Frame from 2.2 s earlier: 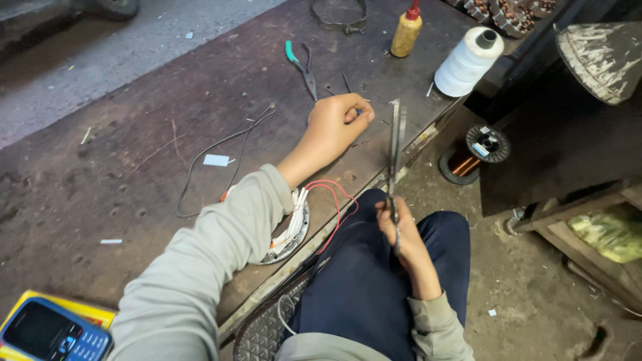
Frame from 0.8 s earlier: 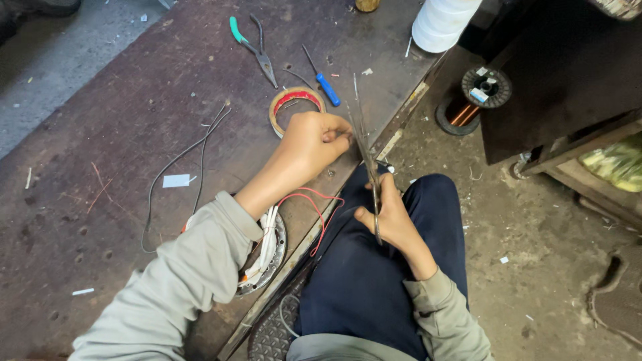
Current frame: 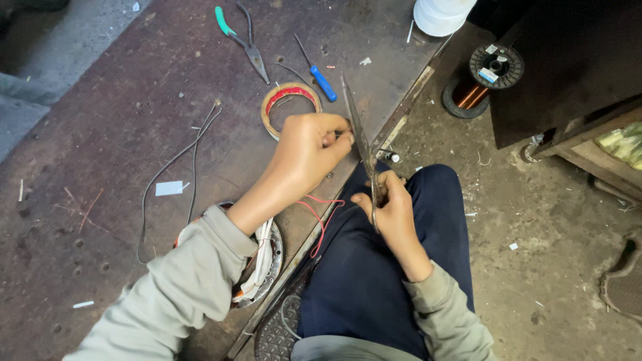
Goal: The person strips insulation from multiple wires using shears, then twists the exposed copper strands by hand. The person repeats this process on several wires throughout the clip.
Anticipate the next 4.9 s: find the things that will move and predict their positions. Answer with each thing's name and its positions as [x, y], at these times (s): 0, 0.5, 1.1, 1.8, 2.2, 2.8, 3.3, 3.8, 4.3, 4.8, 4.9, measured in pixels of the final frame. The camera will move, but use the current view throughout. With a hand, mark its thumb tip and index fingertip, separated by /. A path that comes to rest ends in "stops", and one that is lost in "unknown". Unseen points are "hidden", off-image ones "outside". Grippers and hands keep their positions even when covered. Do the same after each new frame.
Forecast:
large metal shears: [366, 153] [369, 155] [368, 157] [379, 157] [379, 157] [383, 153] [399, 148] [387, 154] [380, 156] [374, 162] [377, 157]
thin copper wire strand: [354, 134] [359, 133] [356, 128] [361, 132] [367, 133] [362, 141] [371, 147] [365, 128] [362, 144] stops
left hand: [344, 139]/[340, 132] [349, 137]/[350, 125] [348, 133]/[346, 129] [352, 133]/[356, 122] [357, 134]/[361, 123] [346, 141]/[356, 133] [348, 143]/[359, 135] [349, 132]/[354, 121] [345, 141]/[356, 137] stops
right hand: [347, 199]/[377, 188] [358, 210]/[369, 188] [360, 204]/[369, 187] [374, 216]/[378, 186] [379, 216]/[376, 186] [369, 209]/[389, 187] [377, 181]/[398, 191] [375, 210]/[385, 181] [366, 213]/[378, 191] [356, 204]/[380, 188] [361, 211]/[375, 187]

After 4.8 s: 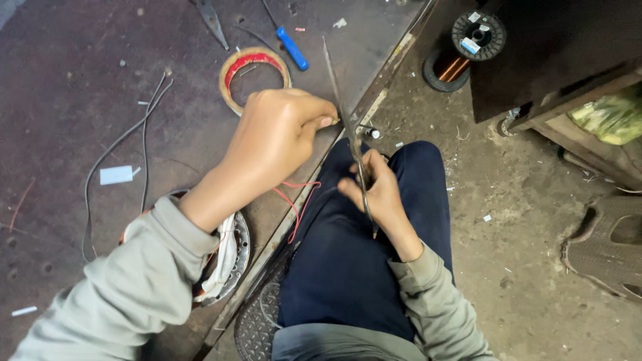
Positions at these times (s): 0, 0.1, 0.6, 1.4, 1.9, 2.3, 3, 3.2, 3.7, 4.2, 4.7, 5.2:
large metal shears: [353, 140] [356, 135] [355, 136] [370, 138] [349, 144] [354, 144] [372, 125] [370, 138] [345, 167] [357, 163] [369, 139] [363, 139]
thin copper wire strand: [338, 121] [337, 118] [341, 116] [343, 91] [335, 105] [341, 109] [364, 134] [353, 104] [335, 85] [346, 110] [360, 125] [360, 130]
left hand: [318, 116]/[331, 111] [318, 117]/[328, 111] [314, 121]/[332, 111] [323, 100]/[325, 90] [322, 110]/[327, 100] [325, 109]/[334, 98] [342, 138]/[361, 127] [336, 104]/[343, 96] [325, 96]/[334, 85] [338, 115]/[342, 113] [347, 132]/[356, 125] [343, 133]/[354, 118]
right hand: [333, 187]/[358, 169] [338, 195]/[353, 168] [334, 193]/[361, 174] [350, 187]/[360, 166] [340, 200]/[356, 182] [343, 184]/[345, 181] [373, 159]/[350, 168] [373, 172]/[342, 170] [362, 221]/[339, 198] [374, 225]/[340, 184] [346, 206]/[362, 179] [343, 190]/[348, 170]

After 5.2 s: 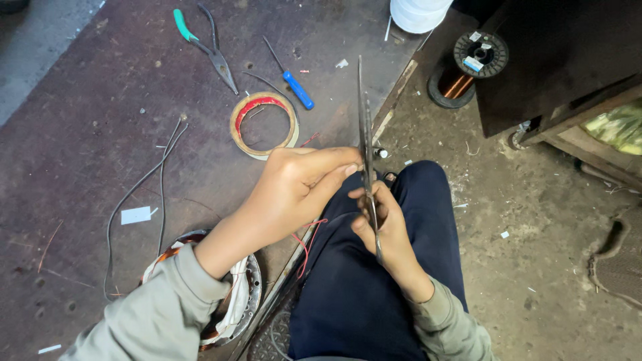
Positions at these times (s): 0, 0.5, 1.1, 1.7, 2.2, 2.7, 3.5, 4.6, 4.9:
large metal shears: [368, 168] [439, 154] [360, 190] [361, 183] [368, 180] [368, 169] [370, 179] stops
thin copper wire strand: [362, 166] [358, 159] [341, 135] [345, 127] [342, 131] [351, 151] [350, 160] [357, 166] [353, 165]
left hand: [346, 170]/[356, 155] [347, 157]/[354, 147] [329, 139]/[334, 132] [339, 144]/[335, 132] [331, 144]/[327, 130] [340, 164]/[343, 140] [347, 168]/[351, 150] [349, 181]/[345, 171] [349, 176]/[343, 168]
right hand: [349, 220]/[355, 199] [434, 178]/[401, 178] [382, 243]/[345, 217] [351, 231]/[360, 221] [346, 230]/[369, 204] [347, 242]/[358, 201] [351, 252]/[359, 205] [344, 244]/[373, 202] [341, 240]/[375, 202]

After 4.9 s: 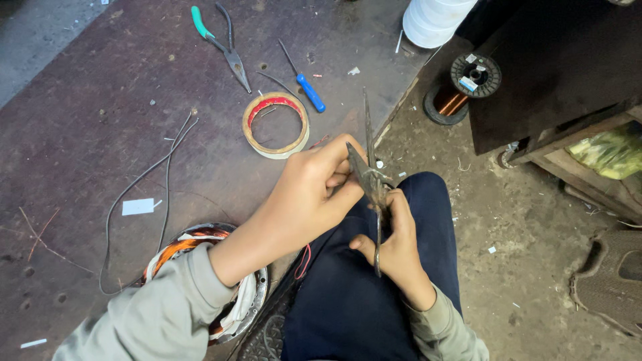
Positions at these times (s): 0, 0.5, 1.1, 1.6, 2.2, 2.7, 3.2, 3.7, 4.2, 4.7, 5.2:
large metal shears: [374, 189] [374, 187] [375, 185] [370, 192] [378, 185] [379, 186] [379, 199] [383, 192] [384, 198] [386, 193] [385, 191]
thin copper wire strand: [365, 170] [360, 167] [352, 166] [364, 160] [356, 163] [370, 166] [373, 181] [370, 176] [372, 181] [377, 171] [380, 174]
left hand: [361, 181]/[356, 173] [358, 175]/[356, 166] [355, 173]/[334, 182] [351, 170]/[358, 156] [355, 170]/[347, 176] [363, 173]/[364, 170] [364, 189]/[365, 187] [371, 187]/[367, 191] [361, 194]/[374, 178] [367, 179]/[369, 168] [371, 179]/[372, 173]
right hand: [345, 244]/[377, 209] [341, 240]/[383, 223] [340, 234]/[383, 223] [345, 257]/[365, 205] [347, 231]/[386, 212] [350, 226]/[382, 217] [349, 255]/[374, 206] [349, 231]/[388, 224] [347, 257]/[381, 207] [359, 250]/[386, 220] [356, 234]/[385, 220]

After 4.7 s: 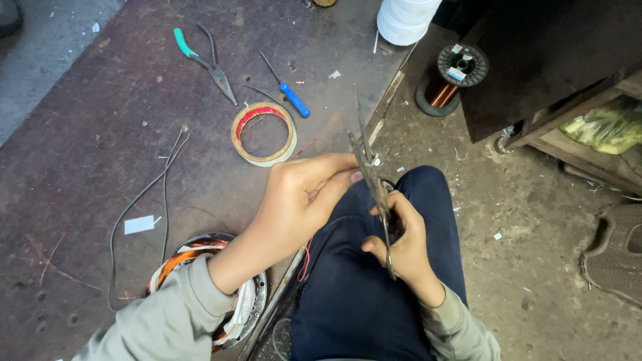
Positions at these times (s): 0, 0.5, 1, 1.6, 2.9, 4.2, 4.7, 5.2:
large metal shears: [375, 189] [375, 186] [383, 168] [337, 104] [331, 100] stops
thin copper wire strand: [360, 168] [362, 171] [354, 169] [335, 165] [318, 143] [334, 164] [340, 174] [350, 173]
left hand: [351, 176]/[353, 166] [353, 176]/[355, 170] [346, 170]/[350, 163] [339, 173]/[340, 167] [313, 146]/[303, 152] [326, 172]/[326, 161] [331, 176]/[332, 167] [335, 179]/[337, 167]
right hand: [353, 247]/[380, 215] [351, 231]/[379, 216] [355, 226]/[375, 199] [362, 154]/[376, 123] [437, 145]/[464, 113] [350, 181]/[357, 152] [350, 198]/[354, 188] [360, 183]/[365, 177]

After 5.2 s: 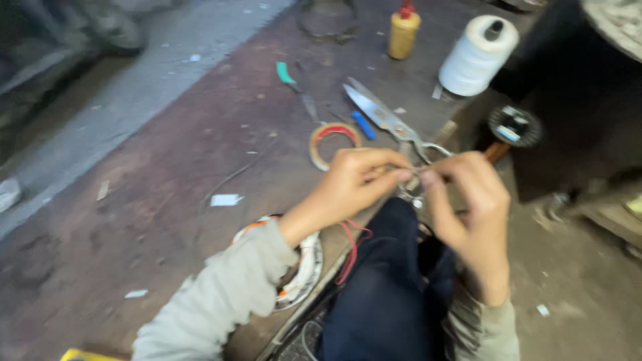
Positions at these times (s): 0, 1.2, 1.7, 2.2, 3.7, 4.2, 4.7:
thin copper wire strand: [416, 170] hidden hidden hidden [412, 150] [412, 153] [423, 171]
left hand: [403, 176]/[404, 168] [404, 155]/[394, 146] [397, 147]/[390, 144] [396, 161]/[400, 152] [398, 144]/[403, 132] [395, 143]/[402, 136] [405, 181]/[417, 157]

